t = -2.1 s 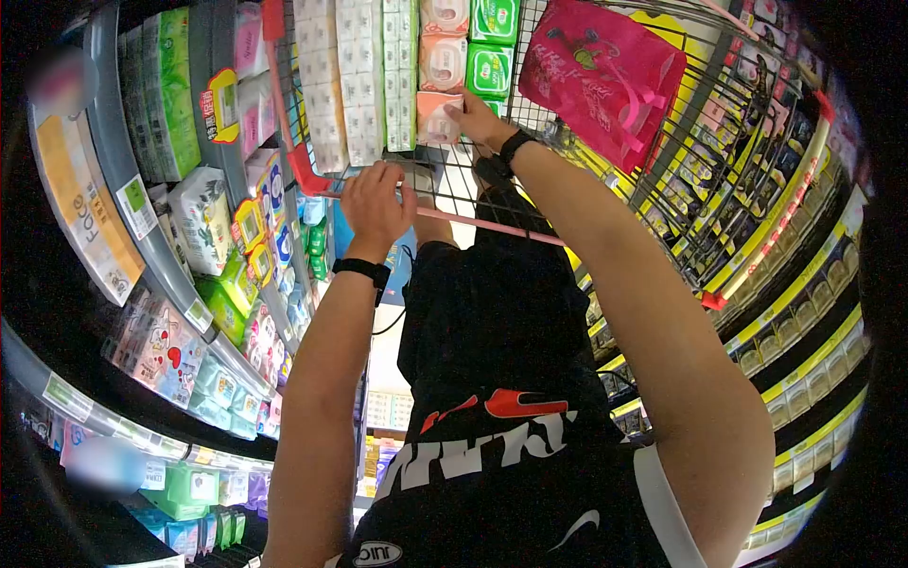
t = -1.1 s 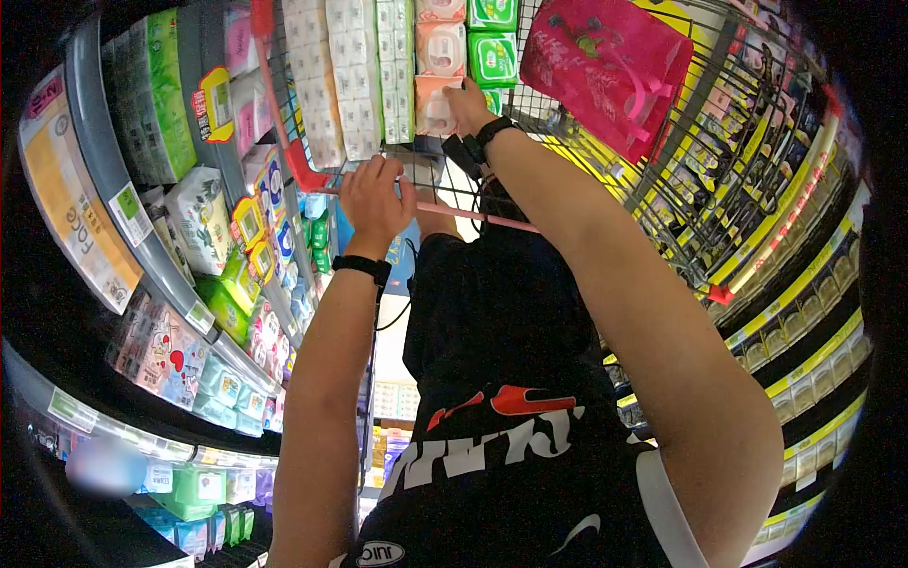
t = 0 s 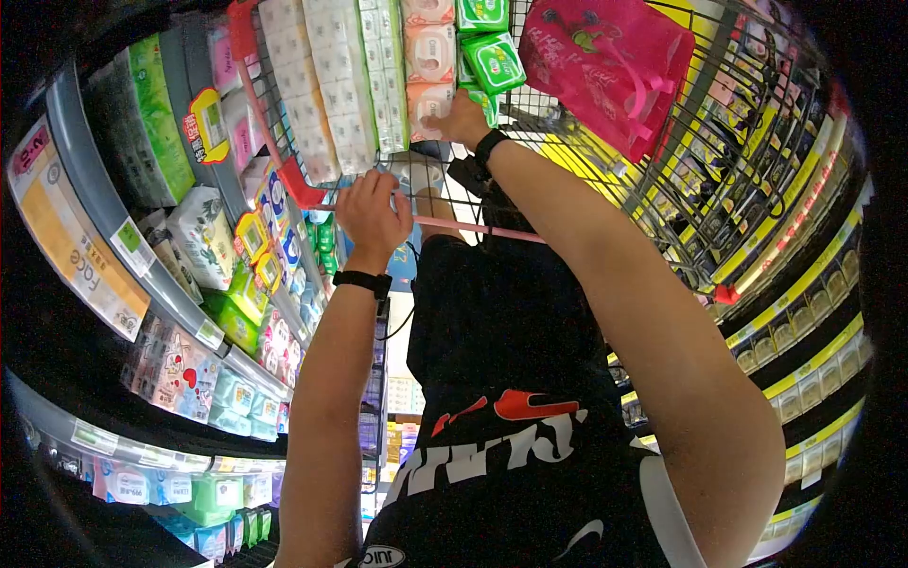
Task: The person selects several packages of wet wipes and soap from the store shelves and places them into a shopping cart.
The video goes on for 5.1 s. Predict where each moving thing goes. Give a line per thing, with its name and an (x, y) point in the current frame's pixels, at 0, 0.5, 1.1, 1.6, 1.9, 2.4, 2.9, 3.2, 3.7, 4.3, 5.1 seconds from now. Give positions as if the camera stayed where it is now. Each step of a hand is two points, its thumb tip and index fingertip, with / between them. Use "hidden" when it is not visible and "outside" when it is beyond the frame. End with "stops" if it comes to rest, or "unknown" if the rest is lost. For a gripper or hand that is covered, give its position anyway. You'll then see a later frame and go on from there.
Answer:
left hand: (399, 193)/(396, 189) (398, 193)/(395, 188) (398, 194)/(395, 186) (399, 195)/(396, 188) (399, 194)/(395, 187) (404, 199)/(393, 189) (313, 301)/(301, 287) (312, 364)/(296, 353) (341, 421)/(329, 411) (328, 435)/(317, 420) (315, 432)/(299, 419)
right hand: (422, 123)/(457, 100) (481, 74)/(520, 55) (471, 50)/(514, 27) (476, 12)/outside (473, 15)/outside (538, 54)/(537, 50) (421, 492)/(411, 439) unknown

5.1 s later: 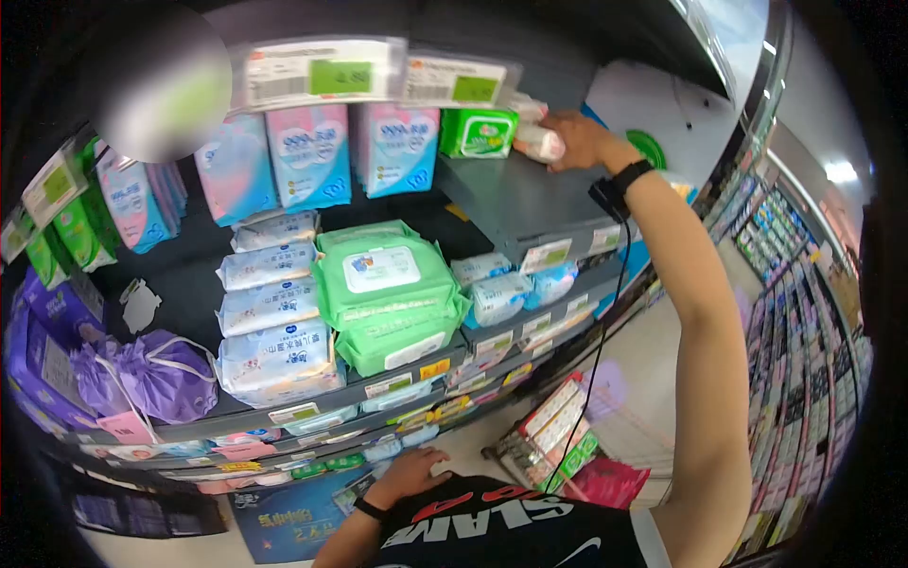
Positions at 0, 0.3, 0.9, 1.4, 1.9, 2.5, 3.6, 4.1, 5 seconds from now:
pink wet wipes pack: (539, 142) (541, 148) (562, 174) (687, 325) (543, 458) (543, 445) (500, 441) (494, 438) (507, 435)
left hand: (450, 476)/(447, 460) (457, 483)/(458, 468) (455, 486)/(457, 475) (470, 482)/(474, 470) (556, 459)/(558, 425) (541, 449)/(539, 426) (506, 445)/(499, 424) (500, 442)/(494, 422) (514, 451)/(508, 426)
right hand: (555, 172)/(541, 129) (566, 175)/(553, 139) (563, 198)/(550, 141) (717, 330)/(680, 283) (571, 435)/(537, 435) (573, 451)/(562, 438) (517, 443)/(515, 432) (512, 439)/(511, 429) (524, 447)/(522, 426)

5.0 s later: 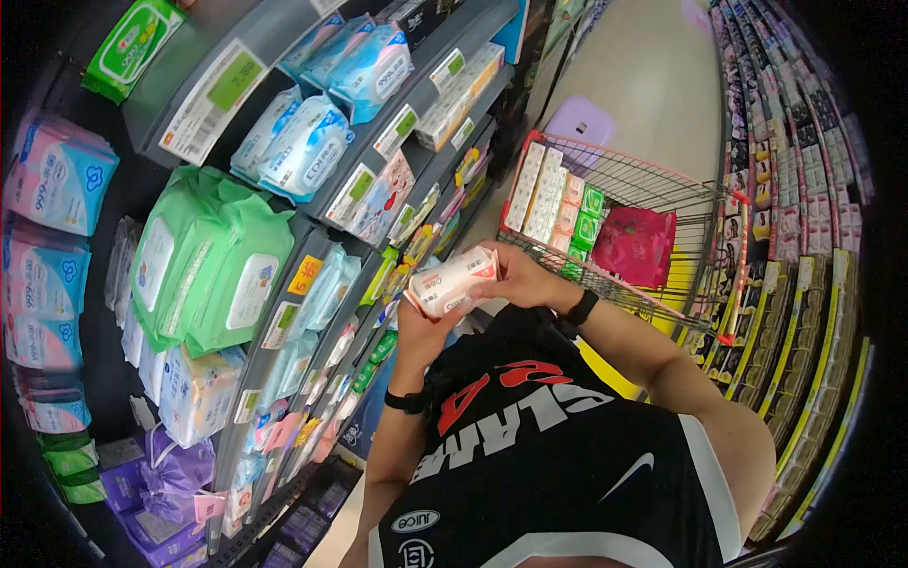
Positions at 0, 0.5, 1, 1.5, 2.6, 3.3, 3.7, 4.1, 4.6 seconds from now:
pink wet wipes pack: (454, 281) (528, 259) (587, 226) (604, 210) (605, 192) (596, 192) (575, 189) stops
left hand: (467, 304)/(445, 273) (525, 282)/(511, 249) (578, 252)/(550, 212) (592, 241)/(579, 186) (595, 195)/(580, 180) (601, 235)/(592, 235) (589, 247)/(579, 246) (585, 248)/(576, 246) (571, 252)/(568, 243)
right hand: (474, 295)/(461, 264) (536, 253)/(517, 227) (591, 240)/(589, 205) (611, 202)/(595, 201) (609, 199)/(593, 184) (595, 190)/(600, 199) (576, 190)/(579, 194) (579, 194)/(577, 193) (606, 202)/(602, 205)

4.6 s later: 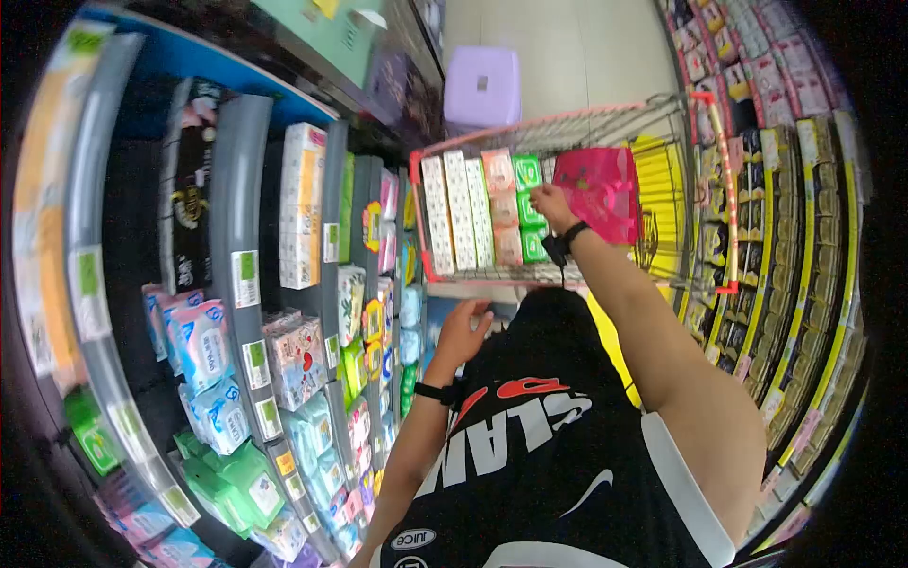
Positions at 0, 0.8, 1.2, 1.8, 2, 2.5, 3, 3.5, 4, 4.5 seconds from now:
green wet wipes pack: (94, 433) (94, 433) (94, 433) (97, 433) (97, 439) (97, 523) (515, 278) (582, 254) (561, 233) (548, 242)
left hand: (489, 316)/(485, 302) (420, 387)/(414, 373) (400, 436)/(395, 425) (384, 456)/(377, 448) (389, 455)/(383, 447) (399, 435)/(392, 427) (436, 419)/(432, 408) (469, 388)/(468, 374) (488, 355)/(484, 344) (506, 333)/(502, 323)
right hand: (531, 189)/(529, 194) (132, 364)/(182, 367) (111, 532)/(96, 523) (111, 470)/(83, 457) (108, 460)/(83, 471) unknown

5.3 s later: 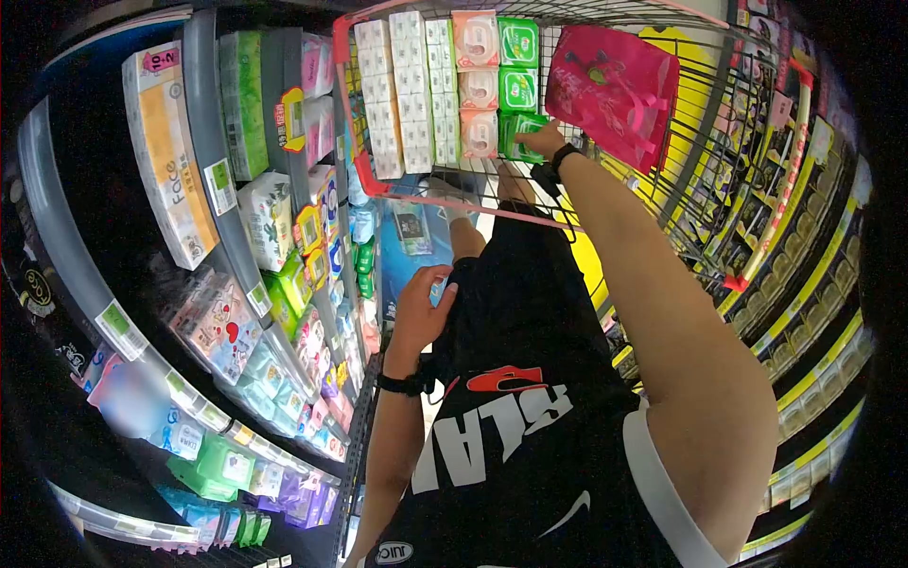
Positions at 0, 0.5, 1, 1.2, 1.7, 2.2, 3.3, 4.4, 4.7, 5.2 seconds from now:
left hand: (453, 285)/(448, 269) (453, 285)/(448, 268) (449, 289)/(442, 272) (451, 290)/(444, 273) (466, 289)/(460, 272) (467, 279)/(461, 263) (413, 408)/(418, 388) outside outside outside
right hand: (513, 139)/(561, 119) (522, 142)/(529, 135) (505, 140)/(540, 123) (505, 139)/(543, 118) (505, 140)/(554, 118) (499, 144)/(543, 115) (556, 143)/(553, 143) (261, 421)/(253, 409) outside/(193, 560) unknown

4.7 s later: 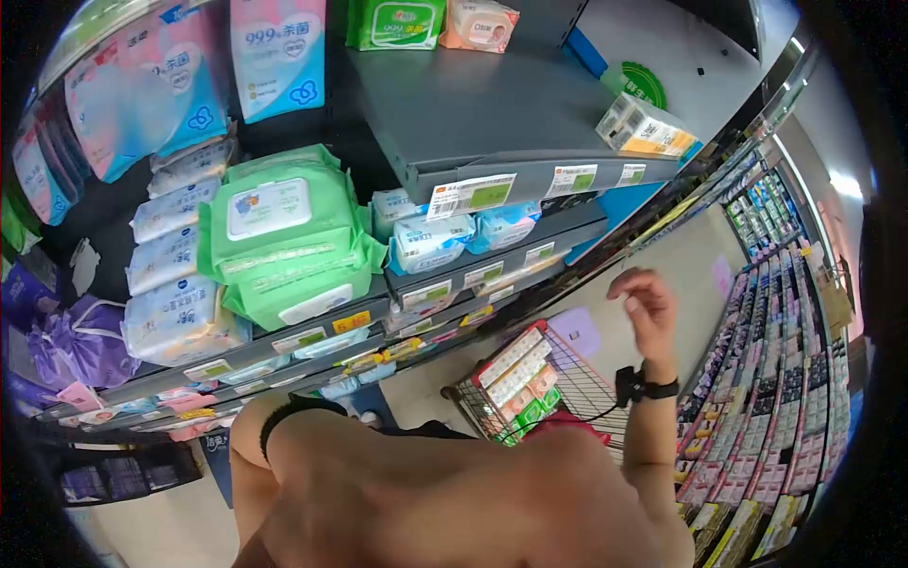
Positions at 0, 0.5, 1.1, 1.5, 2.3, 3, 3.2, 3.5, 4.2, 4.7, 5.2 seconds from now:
pink wet wipes pack: (481, 26) (481, 26) (481, 26) (472, 25) (511, 15) (652, 439) (650, 459) (601, 412) (542, 407) (552, 414) (523, 420)
left hand: outside/(537, 555) outside (374, 508)/(413, 454) (355, 513)/(377, 470) (375, 523)/(407, 489) (441, 505)/(486, 491) (485, 506)/(520, 493) (535, 478)/(555, 461) (568, 411)/(560, 367) (574, 407)/(565, 389) (529, 439)/(527, 427)
right hand: (625, 301)/(622, 288) (713, 134)/(701, 117) outside (462, 33)/outside (519, 40)/outside (668, 442)/(658, 408) (676, 453)/(667, 423) (611, 418)/(626, 410) (566, 400)/(544, 408) (572, 409)/(559, 406) (533, 415)/(532, 419)

